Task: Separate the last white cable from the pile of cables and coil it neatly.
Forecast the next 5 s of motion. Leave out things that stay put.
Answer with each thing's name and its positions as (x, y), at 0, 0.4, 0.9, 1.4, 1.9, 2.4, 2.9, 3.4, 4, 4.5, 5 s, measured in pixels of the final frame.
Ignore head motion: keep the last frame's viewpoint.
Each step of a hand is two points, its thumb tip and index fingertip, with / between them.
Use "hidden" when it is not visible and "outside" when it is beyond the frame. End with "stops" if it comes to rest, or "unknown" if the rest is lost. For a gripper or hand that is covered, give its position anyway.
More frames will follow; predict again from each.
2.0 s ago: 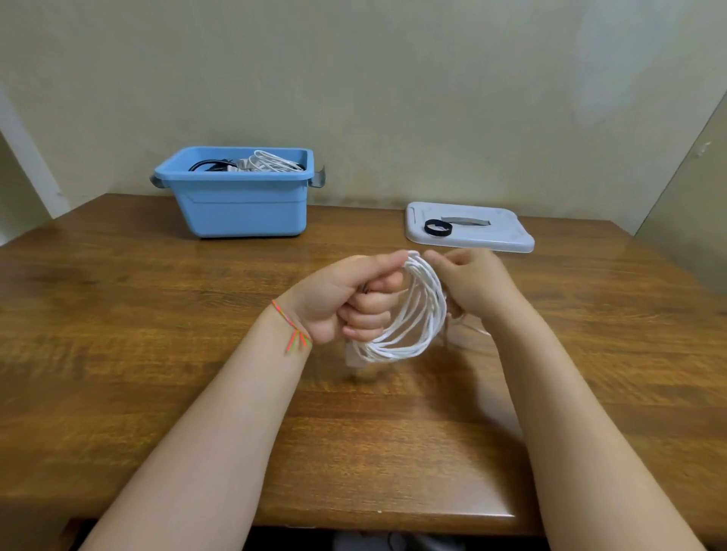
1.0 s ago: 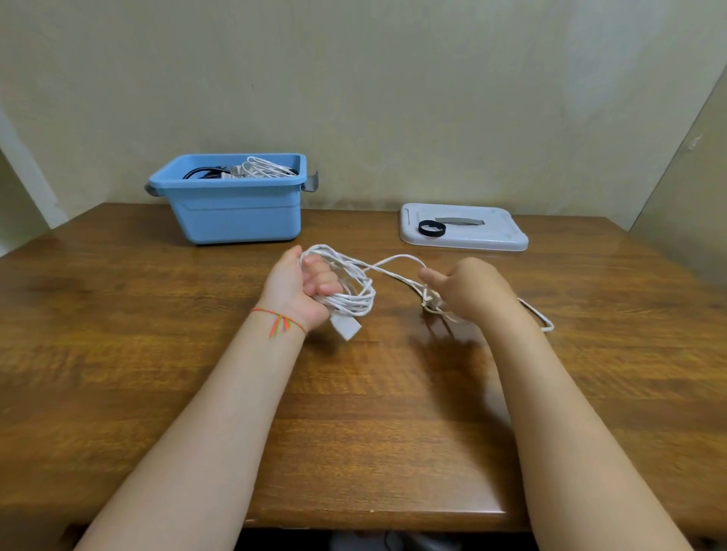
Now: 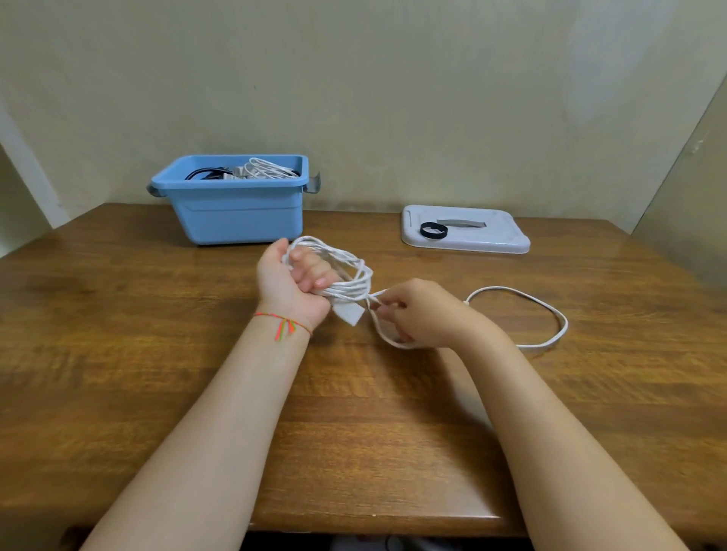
white extension cable: (341, 275) (308, 228) (363, 259) (316, 259) (375, 275) (371, 282) (338, 283) (362, 248) (355, 271) (344, 245) (342, 247)
left hand: (282, 238)/(290, 257) (345, 220)/(344, 249) (394, 262)/(365, 280) (360, 270)/(343, 296) (403, 275)/(369, 299) (331, 229)/(328, 255) (307, 211)/(317, 244) (382, 243)/(378, 278) (348, 224)/(334, 247) (365, 242)/(348, 265) (364, 241)/(345, 264)
right hand: (381, 308)/(384, 328) (377, 321)/(369, 313) (412, 258)/(414, 262) (389, 281)/(389, 253) (392, 258)/(405, 281) (402, 280)/(382, 292) (366, 332)/(359, 338) (371, 284)/(376, 287) (456, 264)/(465, 286) (385, 274)/(386, 268) (390, 275)/(387, 269)

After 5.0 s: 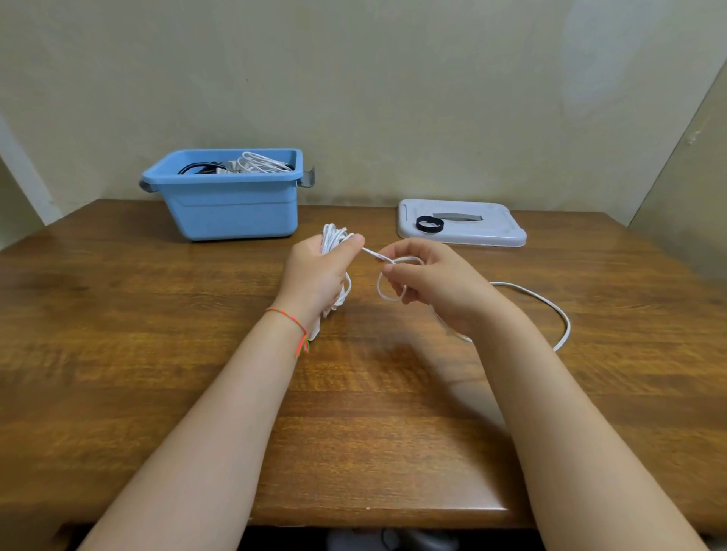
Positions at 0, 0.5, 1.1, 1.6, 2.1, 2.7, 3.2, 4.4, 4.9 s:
white extension cable: (335, 241) (370, 298) (365, 295) (379, 316) (379, 309) (376, 302) (380, 305) stops
left hand: (358, 235)/(339, 259) (378, 244)/(354, 268) (368, 247)/(353, 269) (389, 264)/(364, 282) (383, 255)/(349, 275) (374, 242)/(346, 269) (374, 233)/(360, 274) (366, 225)/(345, 263) (360, 220)/(341, 266)
right hand: (384, 269)/(381, 263) (394, 249)/(385, 259) (416, 231)/(404, 246) (388, 252)/(377, 254) (394, 257)/(389, 260) (403, 249)/(397, 245) (404, 240)/(395, 237) (371, 243)/(376, 276) (365, 268)/(364, 273)

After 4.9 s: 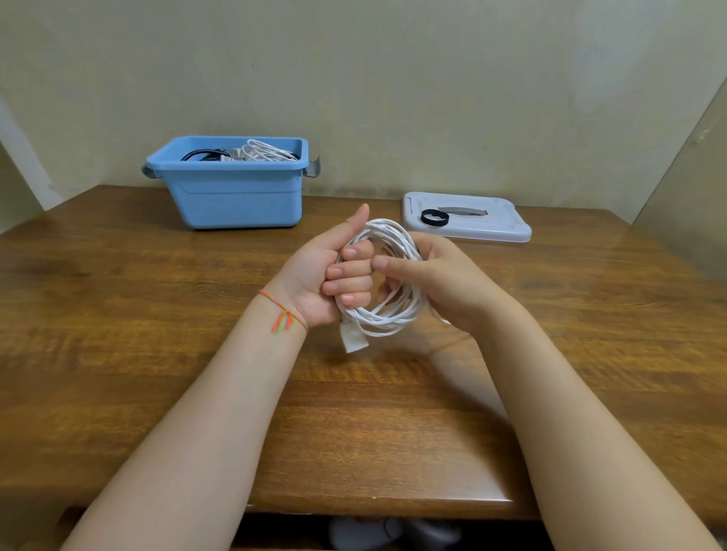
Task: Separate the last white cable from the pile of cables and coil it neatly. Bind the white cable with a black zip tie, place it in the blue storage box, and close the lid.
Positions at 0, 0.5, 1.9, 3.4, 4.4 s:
white extension cable: (389, 298) (385, 301) (320, 271) (378, 302) (393, 305)
left hand: (370, 210)/(351, 256) (372, 214)/(359, 244) (306, 194)/(318, 221) (364, 237)/(368, 268) (374, 261)/(380, 255)
right hand: (374, 259)/(372, 264) (370, 246)/(375, 269) (365, 300)/(375, 305) (387, 246)/(376, 276) (421, 254)/(412, 251)

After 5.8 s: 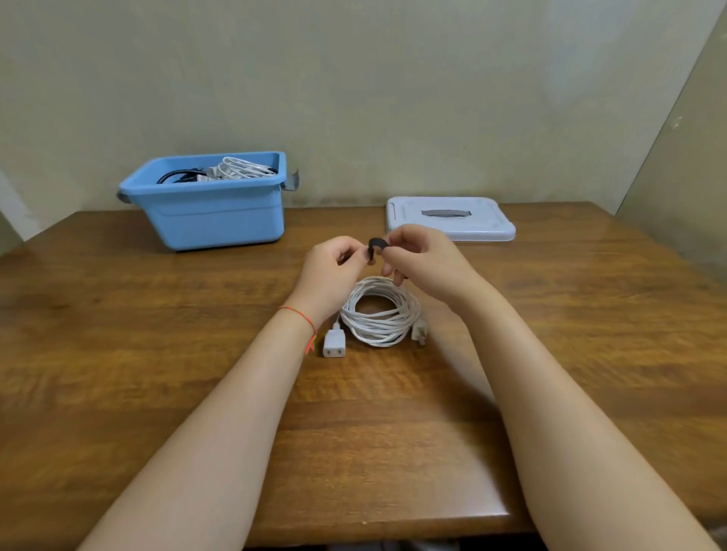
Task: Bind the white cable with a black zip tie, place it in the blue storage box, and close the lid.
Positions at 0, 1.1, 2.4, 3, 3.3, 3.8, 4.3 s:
black cable tie strap: (376, 245) (379, 276) (386, 291) (379, 281) (378, 281) (388, 260) (389, 238)
left hand: (365, 247)/(373, 261) (351, 291)/(347, 295) (371, 278)/(359, 290) (367, 267)/(376, 279) (369, 266)/(374, 277) (368, 263)/(380, 261) (373, 269)/(378, 262)
right hand: (386, 255)/(381, 255) (383, 276)/(383, 277) (385, 288)/(374, 291) (376, 278)/(374, 262) (371, 278)/(370, 258) (385, 261)/(387, 255) (384, 250)/(408, 224)

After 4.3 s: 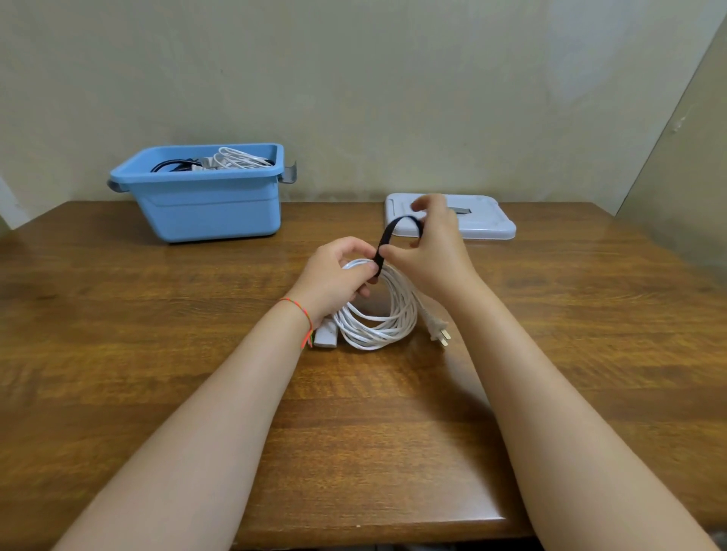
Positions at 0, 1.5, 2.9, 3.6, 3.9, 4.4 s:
black cable tie strap: (389, 232) (373, 240) (366, 286) (375, 279) (374, 257) (365, 257)
left hand: (371, 264)/(376, 257) (371, 259)/(375, 277) (370, 259)/(368, 275) (373, 260)/(383, 256) (384, 265)/(388, 263) (366, 263)/(369, 272)
right hand: (383, 243)/(408, 218) (376, 252)/(382, 250) (362, 266)/(364, 256) (372, 269)/(380, 287) (373, 271)/(377, 299) (367, 261)/(371, 261)

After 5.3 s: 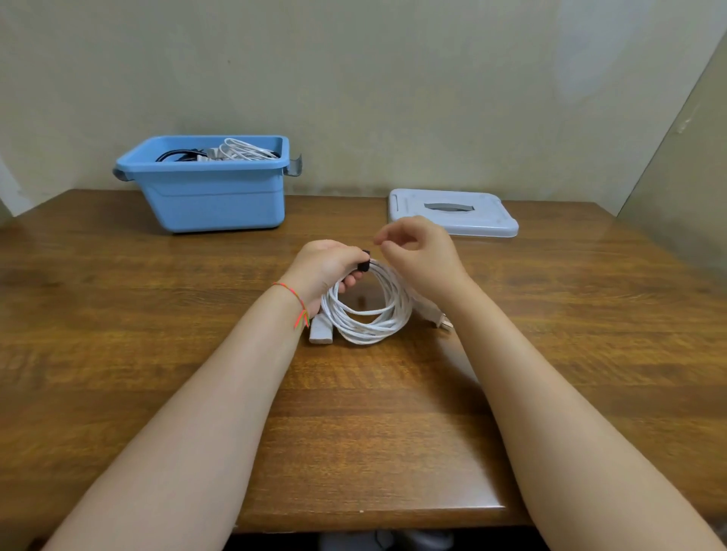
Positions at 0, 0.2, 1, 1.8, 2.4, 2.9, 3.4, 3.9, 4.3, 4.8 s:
white extension cable: (368, 309) (364, 312) (370, 297) (382, 145) (326, 132) (278, 106) (311, 166) (301, 191) (330, 189) (332, 196)
black cable tie strap: (363, 262) (358, 264) (372, 244) (420, 113) (334, 82) (315, 104) hidden hidden hidden hidden
blue storage box: (210, 186) (210, 186) (210, 186) (249, 190) (333, 223) stops
left hand: (365, 256)/(366, 262) (361, 256)/(357, 262) (346, 224)/(347, 221) (331, 176)/(321, 186) (313, 57)/(340, 98) (293, 118)/(268, 81) (291, 188)/(294, 141) (305, 161)/(315, 138) (347, 189)/(335, 171) (318, 170)/(326, 169)
right hand: (386, 245)/(377, 241) (358, 268)/(356, 255) (357, 244)/(364, 270) (405, 114)/(398, 129) (334, 71)/(335, 95) (311, 99)/(296, 114) (325, 144)/(317, 145) (316, 154)/(316, 169) (367, 123)/(347, 125) (337, 195)/(338, 205)

